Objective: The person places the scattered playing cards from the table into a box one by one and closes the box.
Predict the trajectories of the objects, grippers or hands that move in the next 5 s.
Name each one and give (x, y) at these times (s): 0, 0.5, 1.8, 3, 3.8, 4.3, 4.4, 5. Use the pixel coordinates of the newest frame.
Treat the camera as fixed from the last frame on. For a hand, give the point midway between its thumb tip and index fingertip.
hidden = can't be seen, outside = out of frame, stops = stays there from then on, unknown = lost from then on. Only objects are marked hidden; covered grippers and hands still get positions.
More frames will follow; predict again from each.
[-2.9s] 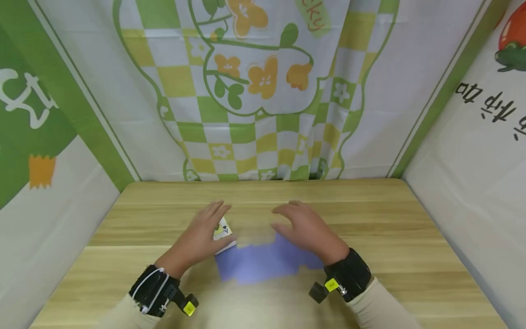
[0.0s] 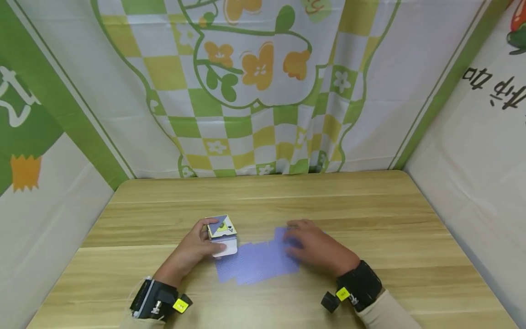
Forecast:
playing card box: (222, 230) (222, 216) (217, 208) (219, 210) stops
blue-backed playing card: hidden (316, 251) (315, 248) (315, 248) (312, 245) (309, 217) (299, 212) (252, 234)
left hand: (215, 231) (216, 219) (211, 216) (212, 217) stops
right hand: (278, 243) (292, 241) (301, 241) (302, 244) (302, 238) (304, 210) (299, 208) (255, 224)

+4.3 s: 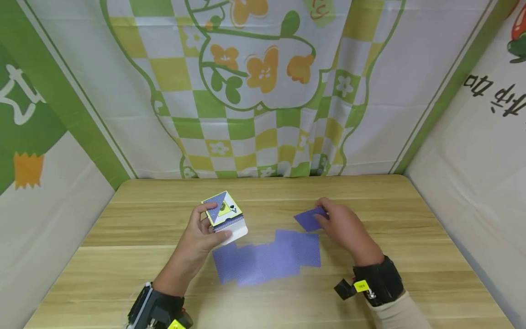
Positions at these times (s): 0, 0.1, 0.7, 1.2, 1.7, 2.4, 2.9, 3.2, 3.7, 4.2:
playing card box: (223, 211) (223, 211) (224, 211) (223, 210) (226, 211) (239, 219) (237, 218) (225, 212) (217, 209) (217, 209)
blue-backed playing card: (311, 219) (301, 214) (255, 235) (245, 239) (243, 236) (248, 237) hidden hidden hidden hidden
left hand: (216, 218) (216, 219) (217, 218) (216, 218) (220, 220) (232, 227) (230, 227) (220, 221) (213, 218) (212, 218)
right hand: (306, 213) (301, 210) (257, 226) (248, 237) (249, 229) (253, 227) (263, 225) (282, 224) (298, 227) (296, 241)

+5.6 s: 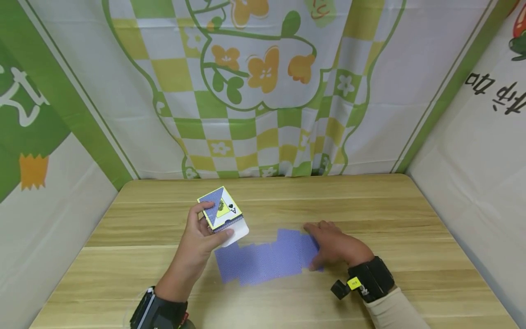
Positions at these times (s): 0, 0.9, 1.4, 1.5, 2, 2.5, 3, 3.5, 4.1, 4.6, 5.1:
playing card box: (220, 209) (221, 209) (221, 210) (221, 210) (222, 210) (223, 211) (225, 211) (229, 213) (235, 215) (241, 219) (243, 220)
blue-backed playing card: (312, 251) (311, 250) (308, 248) (309, 248) (310, 217) (282, 229) (255, 245) (250, 244) (248, 235) (248, 237) hidden
left hand: (216, 218) (216, 218) (216, 217) (216, 218) (217, 218) (219, 219) (220, 219) (223, 221) (228, 224) (233, 228) (236, 230)
right hand: (299, 244) (303, 248) (303, 247) (303, 246) (303, 214) (277, 221) (255, 243) (251, 241) (257, 237) (255, 233) (264, 225)

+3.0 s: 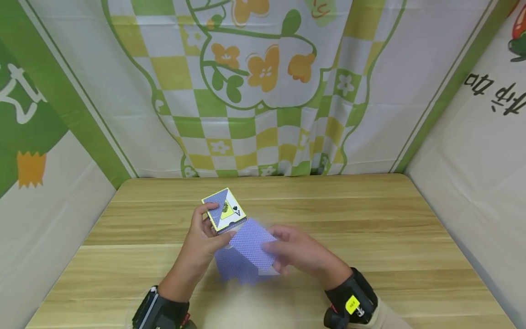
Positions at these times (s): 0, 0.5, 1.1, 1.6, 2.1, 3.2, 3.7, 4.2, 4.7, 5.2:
playing card box: (224, 210) (228, 212) (235, 214) (240, 218) (243, 219) (235, 215) stops
blue-backed playing card: (255, 244) (249, 244) (248, 235) (248, 236) hidden hidden hidden hidden hidden hidden
ten of diamonds card: (273, 248) (273, 248) (273, 248) (273, 248) (273, 248) (274, 246) (276, 248) (278, 247) (276, 240) (283, 221)
left hand: (219, 218) (222, 220) (227, 223) (233, 227) (235, 229) (228, 224) stops
right hand: (254, 242) (250, 241) (256, 237) (254, 232) (263, 225) (260, 242) (262, 243) (265, 243) (268, 230) (270, 221)

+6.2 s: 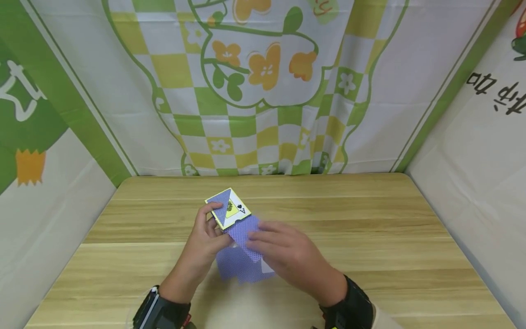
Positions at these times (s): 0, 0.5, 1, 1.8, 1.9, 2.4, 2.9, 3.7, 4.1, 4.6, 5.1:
playing card box: (228, 209) (235, 212) (244, 218) stops
left hand: (221, 218) (226, 223) (238, 229) (238, 230) (237, 230) (235, 228) stops
right hand: (248, 246) (245, 248) (243, 244) (261, 220) (261, 219) (268, 236) (269, 240) (270, 243) (269, 245) (268, 245) (270, 230)

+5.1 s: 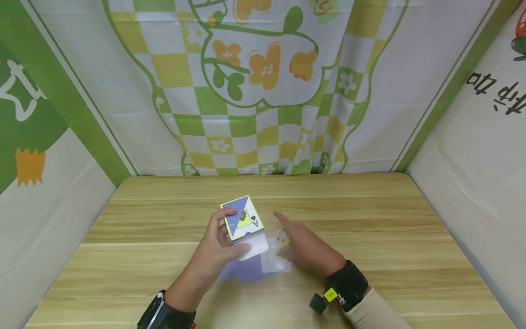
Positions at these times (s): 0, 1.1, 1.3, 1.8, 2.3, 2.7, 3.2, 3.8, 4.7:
playing card box: (242, 219) (234, 214) (233, 213) (231, 213) (234, 214) (239, 217) (246, 221) (239, 217) (241, 219)
five of diamonds card: (284, 245) (255, 230) (249, 240) (245, 242) (248, 240) (249, 244) hidden hidden hidden
left hand: (234, 226) (228, 221) (226, 220) (223, 220) (226, 222) (231, 225) (240, 230) (232, 225) (234, 225)
right hand: (270, 230) (252, 238) (247, 247) (244, 251) (245, 247) (244, 248) (248, 235) (269, 214) (262, 253)

